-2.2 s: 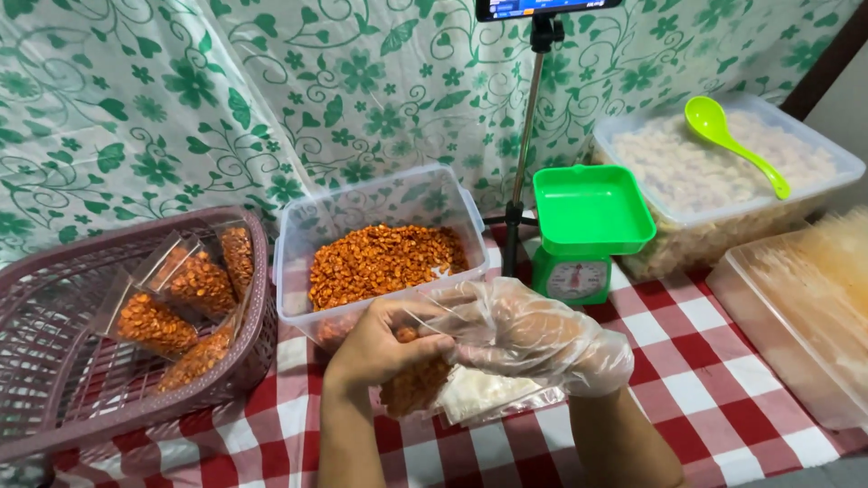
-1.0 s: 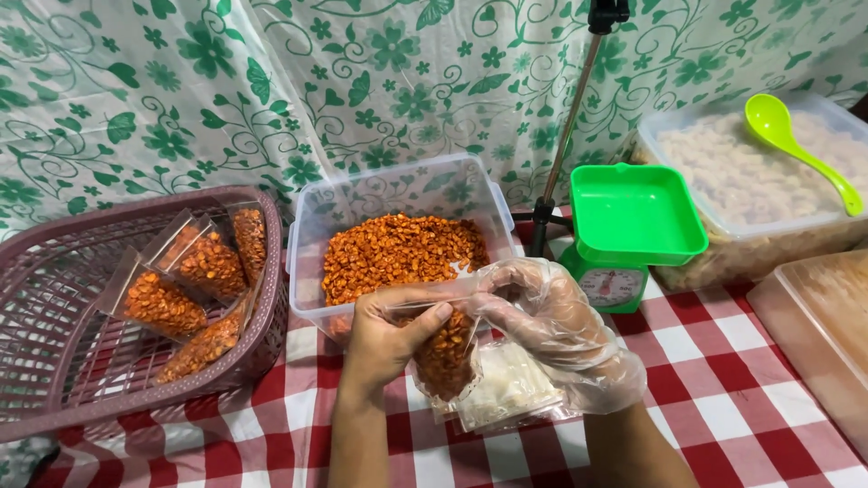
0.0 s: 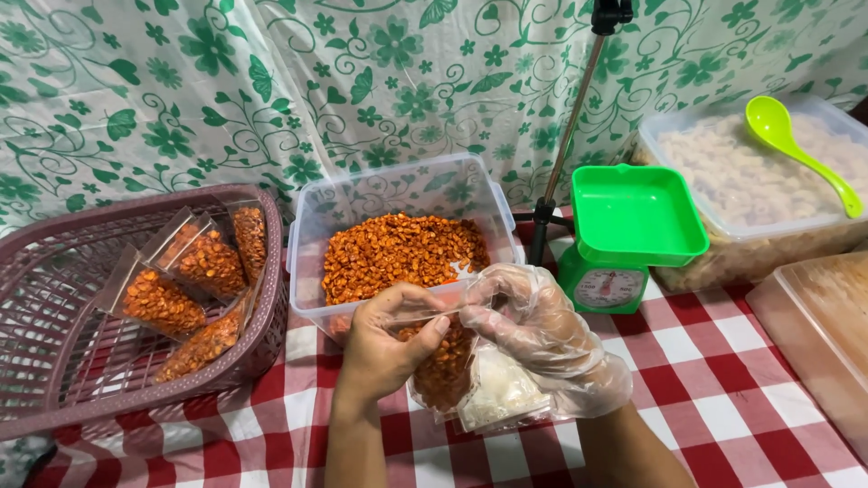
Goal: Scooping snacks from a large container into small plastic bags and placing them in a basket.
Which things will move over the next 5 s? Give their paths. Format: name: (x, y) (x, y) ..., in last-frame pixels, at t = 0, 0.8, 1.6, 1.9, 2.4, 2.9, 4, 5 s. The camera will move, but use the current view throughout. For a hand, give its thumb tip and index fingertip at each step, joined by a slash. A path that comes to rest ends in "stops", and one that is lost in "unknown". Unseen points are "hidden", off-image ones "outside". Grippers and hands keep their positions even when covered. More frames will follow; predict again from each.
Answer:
small zip bag filled with orange snacks: (441, 359) (442, 365) (445, 357) (449, 336) (451, 340) (458, 330) (456, 307) (387, 259)
left hand: (445, 321)/(441, 311) (448, 324)/(437, 318) (445, 320)/(440, 316) (436, 310)/(435, 298) (440, 313)/(437, 302) (437, 309)/(438, 297) (470, 339)/(448, 276) (376, 281)/(355, 247)
right hand: (464, 311)/(469, 312) (460, 315)/(462, 320) (464, 310)/(465, 309) (471, 298)/(468, 297) (471, 300)/(466, 296) (477, 295)/(474, 292) (490, 276)/(492, 280) (419, 316)/(427, 256)

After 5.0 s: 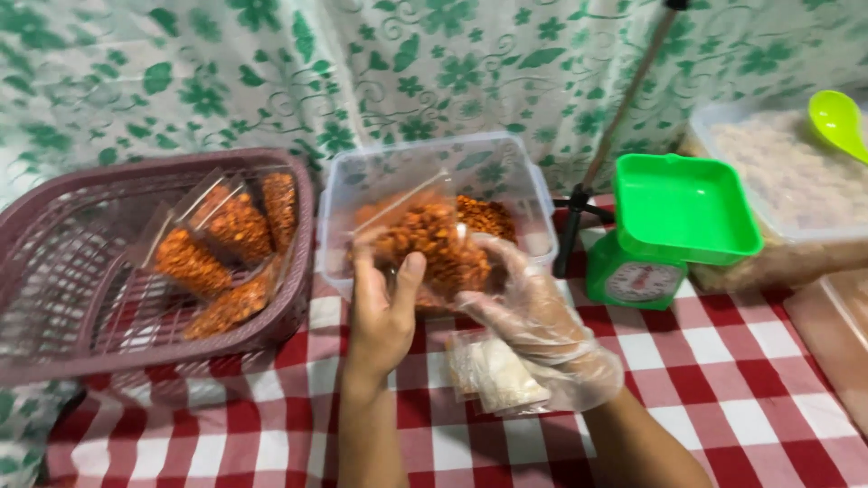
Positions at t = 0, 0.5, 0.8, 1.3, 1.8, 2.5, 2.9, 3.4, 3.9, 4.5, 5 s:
small zip bag filled with orange snacks: (423, 237) (426, 251) (349, 218) (165, 265) (161, 305) (173, 301) stops
left hand: (418, 259)/(396, 223) (388, 283)/(376, 259) (279, 269)/(270, 231) (127, 275)/(124, 263) (146, 306)/(142, 310) (296, 312)/(290, 282) (452, 322)/(457, 304) (538, 368)/(524, 343) (541, 392)/(537, 344) (535, 391)/(527, 348) (538, 388)/(521, 368)
right hand: (454, 299)/(466, 237) (441, 291)/(463, 214) (349, 276)/(403, 175) (222, 308)/(237, 225) (186, 358)/(190, 296) (310, 336)/(297, 279) (470, 304)/(463, 272) (562, 255)/(551, 231) (548, 248)/(539, 228) (550, 249)/(542, 238) (559, 243)/(551, 234)

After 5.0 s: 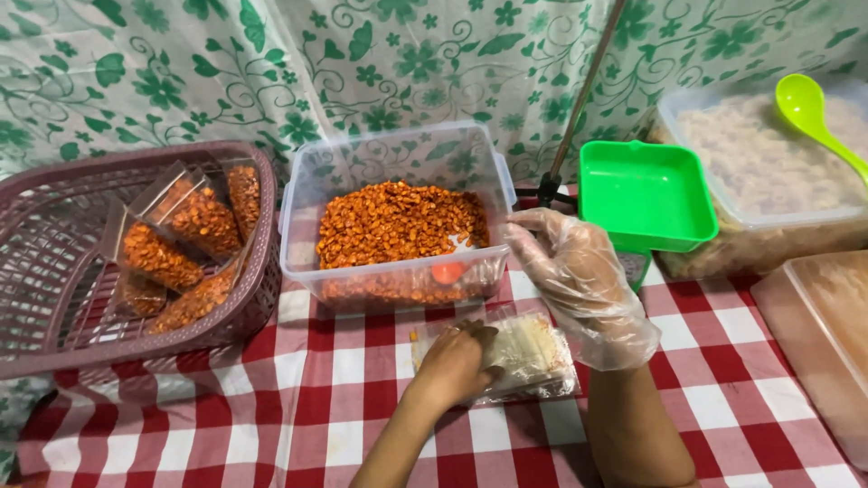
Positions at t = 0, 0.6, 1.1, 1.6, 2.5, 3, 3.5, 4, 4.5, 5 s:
small clear zip bag: hidden hidden hidden (464, 280) (470, 289) (472, 288) (476, 286) (416, 233) (406, 238) (405, 237)
left hand: (503, 377)/(488, 357) (492, 382)/(477, 365) (493, 381)/(477, 376) (450, 294)/(451, 289) (517, 309)/(451, 235) (443, 285)/(457, 231) (486, 269)/(494, 261) (396, 252)/(350, 207) (372, 237)/(346, 219) (368, 233)/(345, 233)
right hand: (512, 231)/(508, 223) (499, 233)/(497, 218) (509, 237)/(505, 220) (493, 272)/(482, 254) (475, 275)/(457, 268) (478, 283)/(460, 259) (471, 304)/(496, 307) (471, 271)/(472, 237) (450, 267)/(453, 232) (446, 266)/(451, 233)

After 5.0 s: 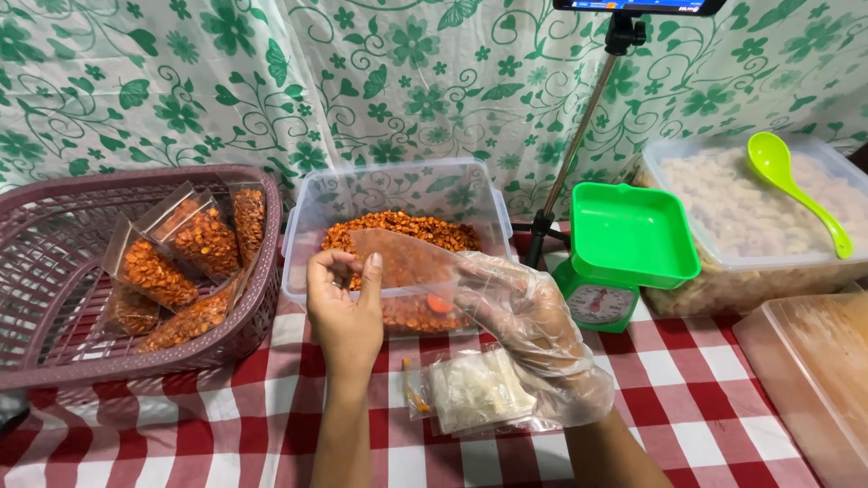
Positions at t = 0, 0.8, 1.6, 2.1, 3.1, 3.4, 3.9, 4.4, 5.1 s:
small clear zip bag: (410, 263) (416, 280) (426, 277) (379, 289) (364, 313) (372, 311) (366, 314) (363, 308) (309, 289)
orange plastic scoop: (439, 302) (439, 302) (439, 302) (439, 302) (439, 302) (439, 302) (439, 302) (455, 305) (406, 262)
left hand: (374, 257)/(351, 256) (371, 269)/(364, 273) (443, 323)/(403, 261) (463, 304)/(483, 282) (396, 329)/(349, 276) (407, 318)/(357, 273) (400, 317)/(352, 272) (397, 318)/(351, 274) (343, 292)/(286, 253)
right hand: (450, 292)/(454, 261) (457, 321)/(453, 271) (476, 327)/(475, 264) (456, 325)/(451, 289) (524, 290)/(503, 275) (468, 257)/(487, 265) (440, 257)/(452, 256) (416, 275)/(433, 264) (400, 221)/(413, 236)

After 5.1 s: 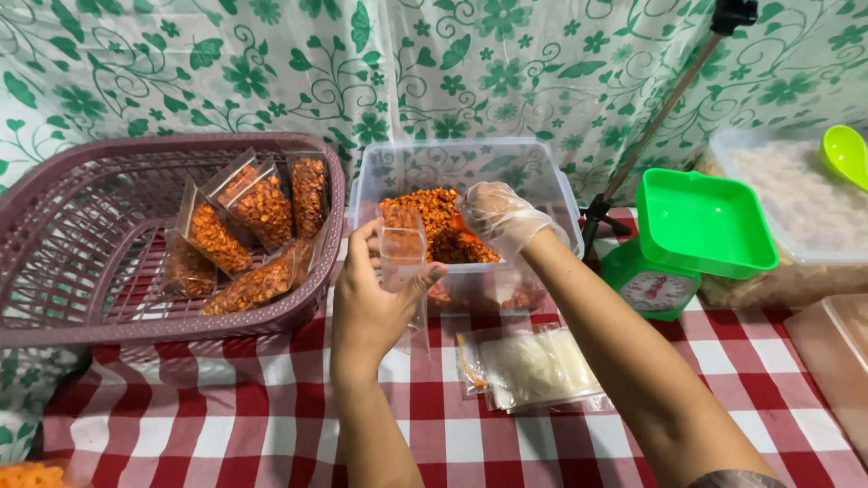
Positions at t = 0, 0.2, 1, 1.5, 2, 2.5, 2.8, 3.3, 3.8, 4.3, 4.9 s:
small clear zip bag: (403, 260) (409, 259) (405, 226) (435, 223) (443, 204) (452, 206) (449, 201) (441, 206) (438, 194) (441, 197) (458, 207)
orange plastic scoop: (464, 241) (462, 239) (471, 241) (485, 205) (507, 196) (522, 167) (494, 177) (472, 184) (480, 169) (519, 175) (501, 244)
left hand: (444, 265)/(375, 224) (453, 269)/(386, 225) (460, 225)/(361, 194) (471, 235)/(401, 181) (472, 220)/(417, 166) (465, 228)/(430, 186) (462, 221)/(424, 182) (445, 210)/(409, 179) (457, 207)/(405, 173) (468, 213)/(418, 174) (490, 226)/(438, 182)
right hand: (460, 199)/(469, 215) (460, 205)/(472, 221) (477, 209)/(483, 235) (487, 187)/(488, 208) (533, 170)/(525, 189) (556, 146)/(535, 156) (523, 146)/(506, 168) (485, 176)/(480, 172) (480, 178)/(493, 188) (516, 172)/(513, 167) (510, 204)/(512, 212)

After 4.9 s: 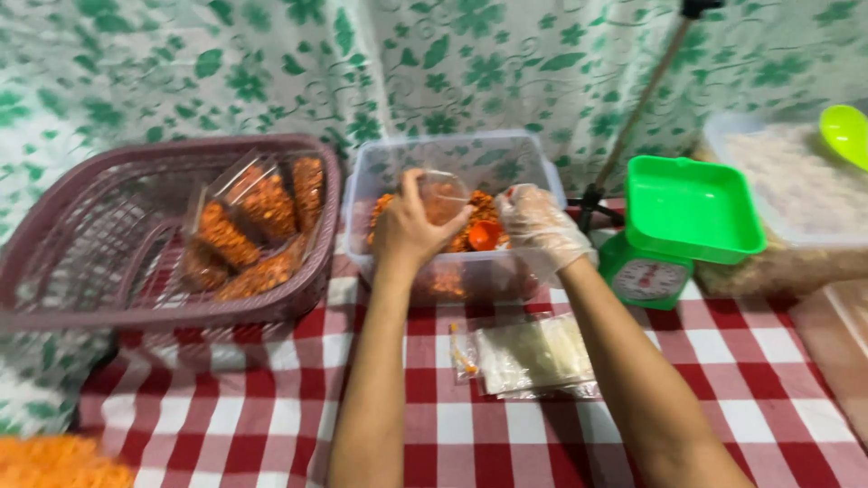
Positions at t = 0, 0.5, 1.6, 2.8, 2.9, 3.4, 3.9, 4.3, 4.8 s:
small clear zip bag: (441, 199) (439, 199) (437, 203) (434, 198) (435, 197) (420, 203) (412, 216) (423, 249) (430, 237)
orange plastic scoop: (486, 235) (489, 230) (485, 245) (484, 239) (484, 240) (493, 249) (487, 254) (507, 294) (506, 291)
clear plastic tub of orange snacks: (456, 214) (456, 214) (456, 214) (456, 214) (456, 214) (456, 214) (456, 214) (462, 248) (466, 260)
left hand: (471, 217)/(422, 176) (468, 214)/(420, 183) (467, 215)/(422, 187) (464, 208)/(418, 177) (463, 208)/(416, 177) (451, 215)/(397, 187) (441, 227)/(386, 212) (451, 257)/(396, 241) (465, 254)/(397, 210)
right hand: (500, 197)/(504, 205) (492, 208)/(494, 214) (486, 209)/(499, 226) (490, 211)/(504, 219) (492, 219)/(506, 223) (503, 235)/(514, 227) (514, 258)/(519, 240) (536, 284)/(533, 262) (538, 293)/(524, 271)

